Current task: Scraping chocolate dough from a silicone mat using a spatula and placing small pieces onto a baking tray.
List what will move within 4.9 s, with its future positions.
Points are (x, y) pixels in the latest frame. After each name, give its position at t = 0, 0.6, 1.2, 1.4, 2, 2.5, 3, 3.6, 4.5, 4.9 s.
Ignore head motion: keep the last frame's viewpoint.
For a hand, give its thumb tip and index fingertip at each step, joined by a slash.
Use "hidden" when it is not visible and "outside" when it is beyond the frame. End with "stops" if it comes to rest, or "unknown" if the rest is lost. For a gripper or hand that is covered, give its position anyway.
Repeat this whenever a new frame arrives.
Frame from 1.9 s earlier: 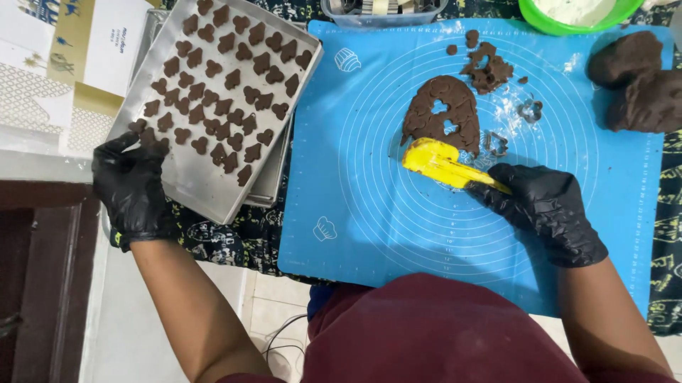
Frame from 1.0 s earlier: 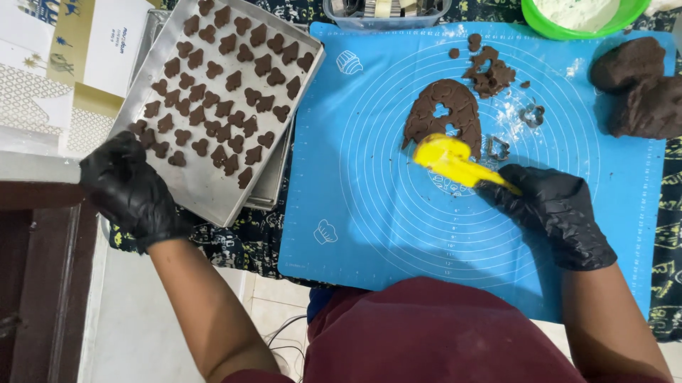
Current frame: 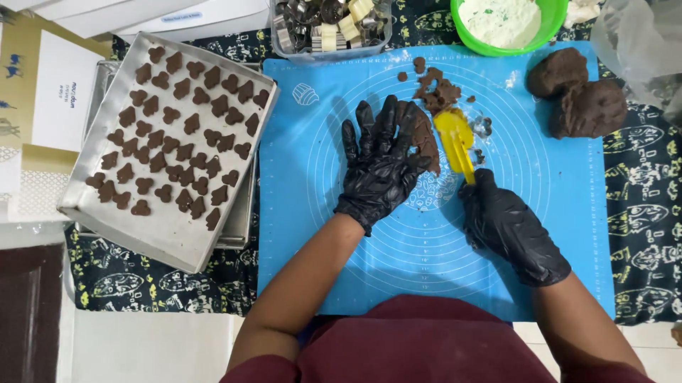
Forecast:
yellow spatula: (459, 149) (457, 146) (462, 151) (460, 156) (457, 177) (469, 178) (447, 163) (455, 147) (449, 152) (449, 151)
left hand: (423, 162)/(412, 112) (439, 173)/(420, 119) (435, 174)/(417, 120) (428, 159)/(409, 114) (412, 148)/(393, 105) (399, 145)/(381, 106) (414, 150)/(371, 105) (395, 145)/(373, 113) (395, 146)/(366, 108) (393, 146)/(363, 106)
right hand: (470, 192)/(487, 174) (466, 203)/(473, 163) (473, 189)/(481, 179) (475, 189)/(482, 191) (483, 192)/(471, 218) (505, 199)/(488, 190) (471, 190)/(464, 195) (481, 183)/(472, 177) stops

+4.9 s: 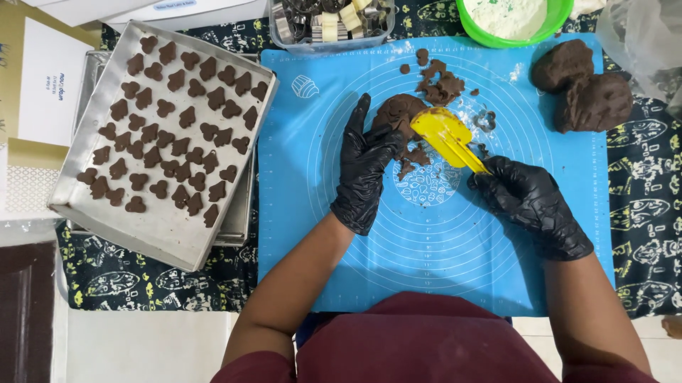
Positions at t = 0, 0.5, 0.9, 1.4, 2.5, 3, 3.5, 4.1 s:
yellow spatula: (454, 146) (452, 147) (458, 141) (461, 140) (468, 134) stops
spade-shaped dough cutout: hidden hidden (414, 130) (419, 132) (131, 206) (163, 217) (167, 218) (148, 209)
left hand: (398, 140)/(366, 99) (399, 140)/(362, 98) (401, 143)/(364, 99) (418, 151)/(379, 98) (124, 206)/(66, 166) (133, 223)/(113, 174) (164, 220)/(138, 174) (151, 203)/(109, 172)
right hand: (485, 182)/(476, 170) (484, 186)/(480, 162) (488, 188)/(486, 157) (492, 183)/(490, 156) (493, 177)/(484, 162) stops

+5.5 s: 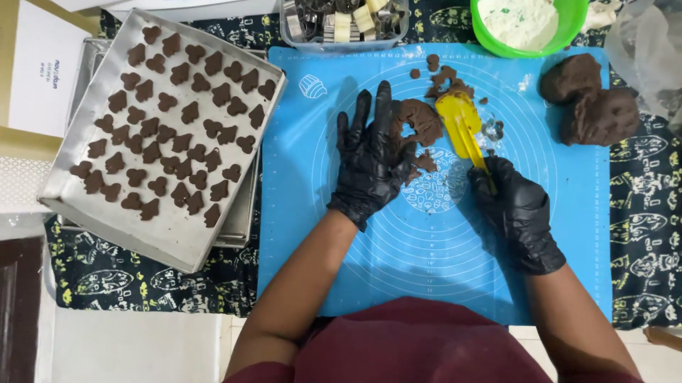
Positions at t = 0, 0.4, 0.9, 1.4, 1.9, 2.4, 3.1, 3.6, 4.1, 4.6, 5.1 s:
yellow spatula: (465, 132) (461, 136) (455, 131) (444, 136) (452, 149) (465, 146) (434, 155) (434, 155) (439, 153) (445, 157) (438, 160)
rolled chocolate dough sheet: (413, 130) (413, 130) (413, 130) (415, 125) (413, 133) (412, 126) (401, 135) stops
left hand: (413, 145)/(397, 104) (421, 148)/(388, 98) (417, 154)/(399, 112) (425, 164)/(404, 105) (416, 167)/(401, 110) (403, 143)/(364, 90) (413, 133)/(372, 91) (398, 133)/(373, 95) (367, 121)/(361, 81) (385, 126)/(357, 78) (393, 128)/(359, 78)
right hand: (476, 181)/(487, 158) (468, 185)/(480, 161) (463, 180)/(475, 155) (450, 182)/(462, 158) (471, 176)/(472, 168) (481, 177)/(473, 171) (458, 190)/(458, 171) (456, 189)/(459, 171) (459, 188)/(458, 177) (474, 186)/(464, 181) (466, 187)/(459, 187)

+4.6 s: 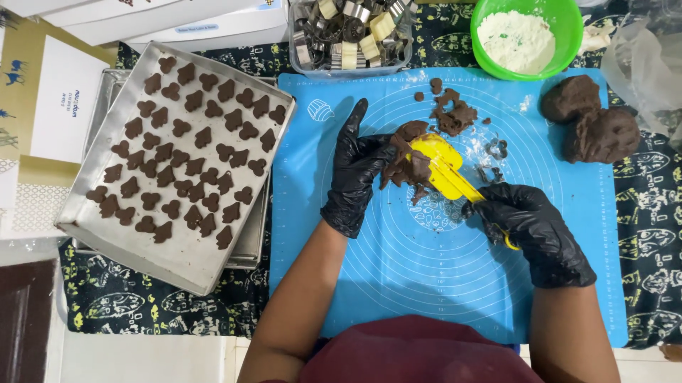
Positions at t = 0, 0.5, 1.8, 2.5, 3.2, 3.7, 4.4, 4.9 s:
yellow spatula: (451, 177) (445, 180) (448, 178) (456, 170) (450, 175) (449, 176) (443, 177) (459, 156)
rolled chocolate dough sheet: (405, 160) (406, 159) (405, 160) (408, 157) (408, 160) (408, 161) (406, 161) (422, 171)
spade-shaped dough cutout: (420, 165) (413, 168) (420, 166) (427, 158) (421, 164) (422, 163) (414, 164) (432, 136)
left hand: (392, 148)/(364, 103) (400, 150)/(365, 103) (398, 151)/(378, 106) (399, 149)/(378, 106) (401, 153)/(377, 109) (400, 155)/(381, 108) (398, 149)/(371, 101) (389, 153)/(364, 108)
right hand: (481, 205)/(470, 200) (473, 206)/(466, 206) (478, 204)/(466, 207) (483, 201)/(475, 190) (476, 200)/(468, 211) (478, 201)/(468, 212) (472, 205)/(463, 202) (480, 186)/(471, 183)

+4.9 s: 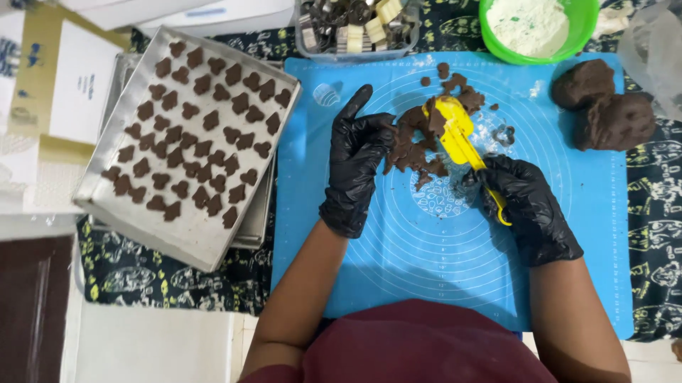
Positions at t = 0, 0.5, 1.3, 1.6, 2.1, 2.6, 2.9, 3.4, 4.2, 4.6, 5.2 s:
yellow spatula: (462, 143) (453, 152) (460, 150) (466, 145) (453, 148) (472, 135) (463, 145) (472, 137) (473, 132) (461, 134) (464, 135)
spade-shaped dough cutout: (390, 130) (310, 167) (191, 222) stops
spade-shaped dough cutout: (436, 121) (427, 131) (433, 127) (439, 122) (427, 127) (432, 121) (429, 128) (430, 129) (271, 194) (198, 223) (206, 235)
left hand: (390, 136)/(366, 91) (199, 220)/(146, 164) (168, 238)/(164, 172) (215, 198)/(187, 177) (422, 149)/(406, 113) (427, 135)/(414, 104) (430, 140)/(418, 111) (430, 140)/(421, 115) (218, 198)/(229, 171) (201, 232)/(189, 219) (207, 232)/(185, 221)
right hand: (482, 173)/(474, 170) (474, 181)/(461, 180) (480, 182)/(470, 181) (484, 176)/(472, 180) (472, 188)/(476, 171) (471, 176)/(489, 164) (472, 186)/(492, 171) (471, 181)/(493, 165) (484, 173)/(487, 165) (477, 177)/(477, 164) (479, 175)/(479, 165)

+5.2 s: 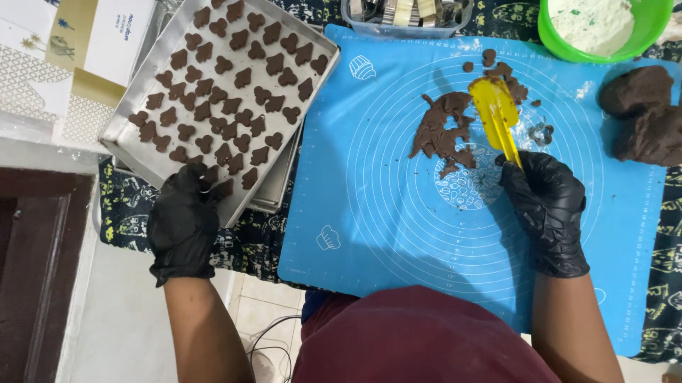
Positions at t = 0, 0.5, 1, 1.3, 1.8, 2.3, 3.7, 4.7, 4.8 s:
yellow spatula: (500, 122) (507, 119) (496, 115) (494, 114) (489, 128) (480, 128) (479, 123) (499, 115) (495, 115)
rolled chocolate dough sheet: (440, 130) (440, 130) (440, 130) (440, 130) (455, 124) (457, 126) (450, 129) stops
small dough cutout: hidden hidden hidden hidden hidden hidden (445, 99) (456, 90) (397, 126)
left hand: (225, 186)/(205, 172) (362, 153)/(350, 121) (448, 126)/(445, 95) (455, 135)/(464, 98) (452, 124)/(436, 82) (450, 130)/(447, 94) (437, 102)/(429, 65) (456, 109)/(442, 56) (395, 130)/(399, 109)
right hand: (508, 167)/(511, 156) (517, 162)/(524, 147) (500, 157)/(512, 148) (498, 162)/(508, 149) (495, 171)/(505, 157) (490, 164)/(497, 154) (493, 168)/(500, 151) (509, 163)/(515, 148) (509, 161)/(507, 152)

